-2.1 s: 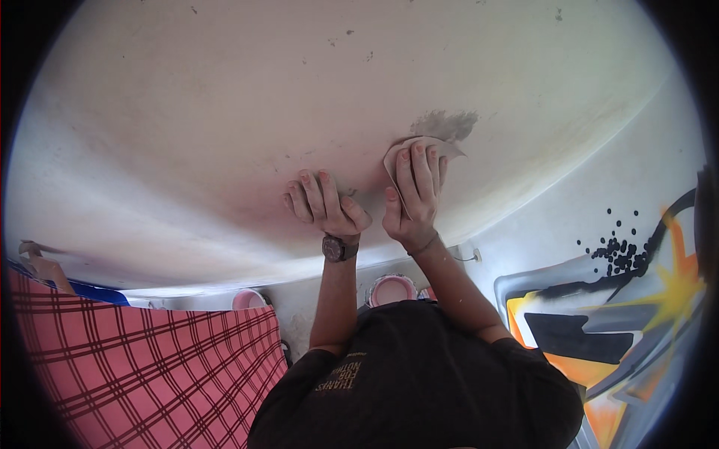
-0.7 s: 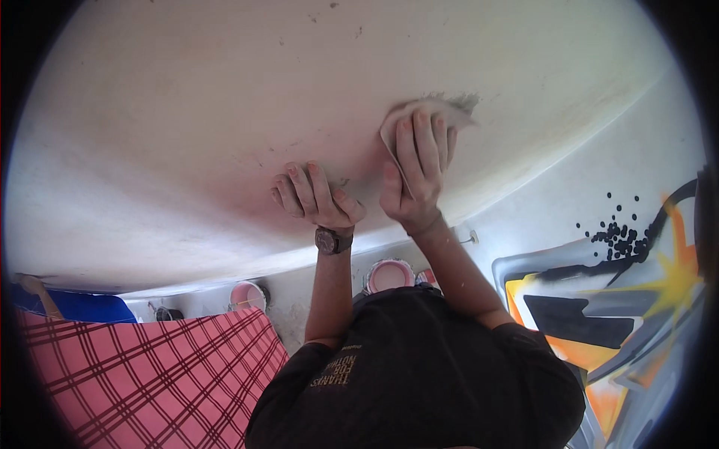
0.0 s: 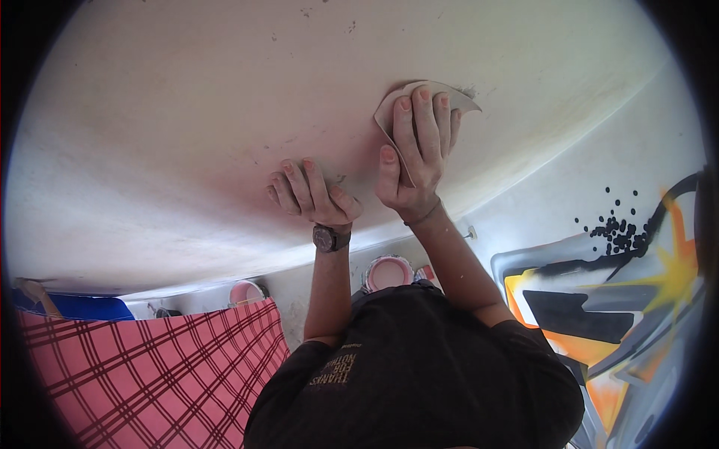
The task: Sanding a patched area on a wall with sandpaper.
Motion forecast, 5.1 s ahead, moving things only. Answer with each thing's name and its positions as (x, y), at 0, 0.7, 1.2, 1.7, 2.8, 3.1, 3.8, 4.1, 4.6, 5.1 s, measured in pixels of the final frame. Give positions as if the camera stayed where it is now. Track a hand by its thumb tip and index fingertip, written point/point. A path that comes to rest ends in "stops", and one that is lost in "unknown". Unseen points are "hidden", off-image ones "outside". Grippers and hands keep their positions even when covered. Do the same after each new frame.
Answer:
sheet of sandpaper: (420, 128) (420, 129) (434, 125) hidden (422, 114) (425, 113) (405, 119) (409, 115) (417, 128) (452, 129)

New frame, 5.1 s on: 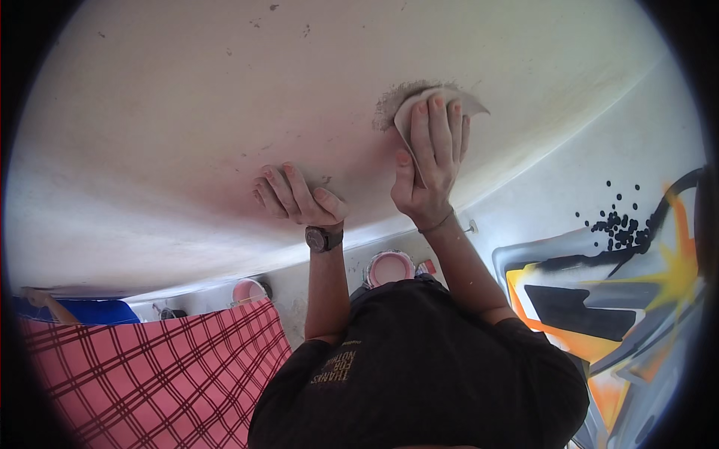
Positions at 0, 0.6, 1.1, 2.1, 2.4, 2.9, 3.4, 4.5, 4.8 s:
sheet of sandpaper: (434, 123) (437, 118) (449, 114) (444, 103) (449, 113) (466, 104) (478, 100) (459, 100) (453, 96)
left hand: (317, 192)/(282, 164) (327, 186)/(294, 157) (333, 184)/(300, 154) (336, 186)/(305, 155) (340, 188)/(309, 156) (346, 188)/(318, 152) (342, 184)/(314, 150) (327, 191)/(303, 156) (321, 192)/(296, 157)
right hand: (403, 148)/(415, 99) (408, 142)/(419, 93) (417, 143)/(428, 96) (412, 135)/(422, 89) (415, 145)/(425, 101) (435, 137)/(451, 92) (437, 131)/(456, 87) (424, 136)/(441, 91) (423, 129)/(444, 85)

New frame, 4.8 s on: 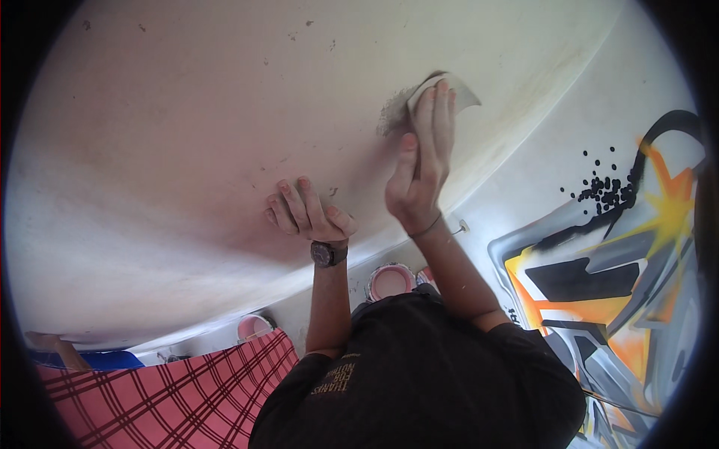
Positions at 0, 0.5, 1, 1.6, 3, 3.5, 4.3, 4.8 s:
sheet of sandpaper: (438, 99) (436, 101) (384, 194) (443, 234) (361, 157) (353, 153) (340, 161) (332, 151)
left hand: (329, 207)/(299, 177) (327, 206)/(296, 179) (365, 243)/(328, 207) (424, 292)/(425, 254) (390, 167)/(364, 134) (387, 160)/(355, 131) (374, 166)/(349, 137) (370, 160)/(341, 131)
right hand: (417, 132)/(429, 90) (409, 137)/(417, 95) (409, 212)/(391, 218) (471, 239)/(471, 236) (433, 127)/(439, 88) (432, 130)/(441, 90) unknown

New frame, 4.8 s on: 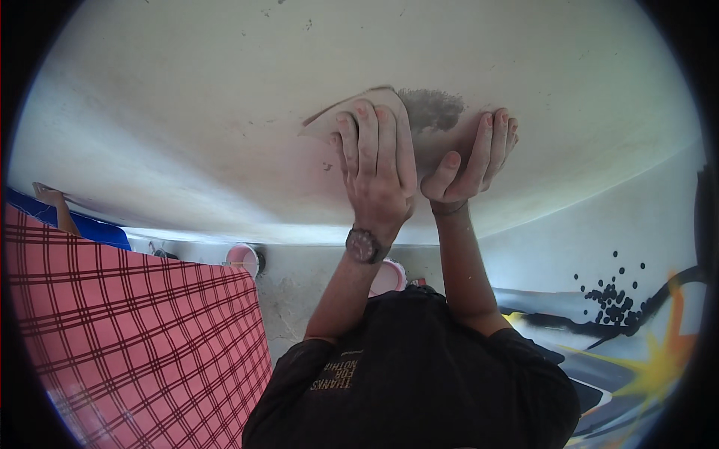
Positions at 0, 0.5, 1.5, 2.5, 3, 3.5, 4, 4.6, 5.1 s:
sheet of sandpaper: (366, 128) (358, 146) (366, 131) (369, 144) (374, 142) (379, 118) (415, 138) (384, 138) (429, 138)
left hand: (400, 153)/(383, 113) (392, 162)/(375, 123) (397, 162)/(387, 121) (395, 166)/(389, 126) (405, 158)/(395, 120) (409, 157)/(398, 110) (431, 166)/(432, 124) (418, 157)/(412, 123) (446, 158)/(449, 126)
right hand: (458, 152)/(490, 115) (449, 150)/(483, 112) (460, 152)/(491, 115) (462, 156)/(494, 118) (465, 155)/(497, 119) (469, 154)/(501, 118) (486, 163)/(509, 127) (492, 171)/(520, 146) (498, 162)/(518, 148)

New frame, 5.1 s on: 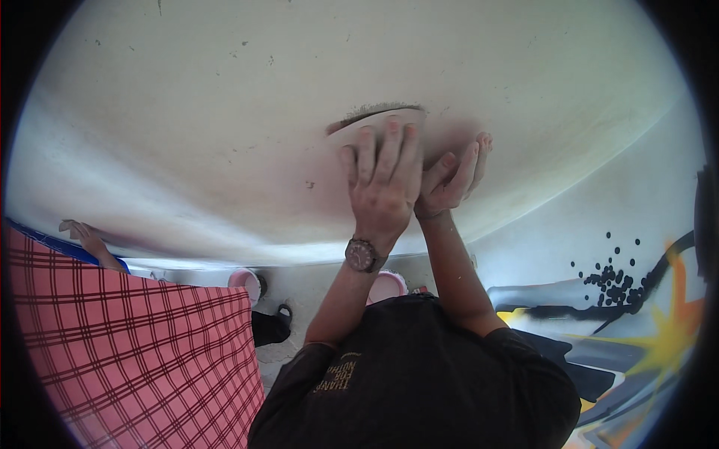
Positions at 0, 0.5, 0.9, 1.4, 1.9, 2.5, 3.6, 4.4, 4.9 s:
sheet of sandpaper: (381, 144) (371, 143) (371, 141) (351, 133) (326, 161) (329, 185) (295, 194) (369, 148) (357, 144)
left hand: (402, 161)/(397, 129) (396, 159)/(390, 127) (394, 158)/(385, 124) (384, 154)/(373, 121) (360, 175)/(348, 144) (359, 193)/(345, 167) (326, 206)/(302, 177) (394, 166)/(395, 132) (393, 162)/(386, 125)
right hand: (455, 157)/(472, 139) (441, 143)/(454, 115) (440, 144)/(454, 117) (440, 142)/(458, 115) (429, 140)/(445, 112) (397, 156)/(404, 115) (392, 135)/(405, 94) unknown

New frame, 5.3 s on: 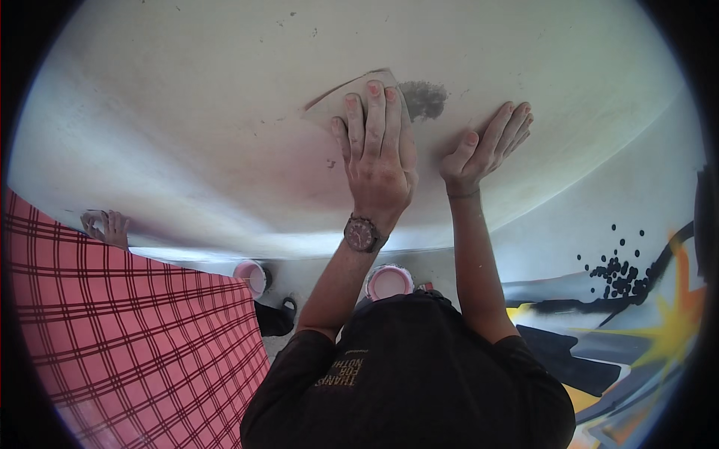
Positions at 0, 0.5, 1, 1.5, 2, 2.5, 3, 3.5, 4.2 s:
sheet of sandpaper: (364, 112) (368, 132) (372, 148) (413, 124) (424, 128) (425, 122) (405, 117) (390, 130) (382, 122)
left hand: (397, 140)/(389, 97) (396, 150)/(390, 114) (401, 164)/(393, 131) (457, 141)/(444, 103) (454, 150)/(445, 113) (447, 148)/(454, 112) (440, 142)/(436, 101) (423, 149)/(415, 111) (430, 140)/(409, 100)

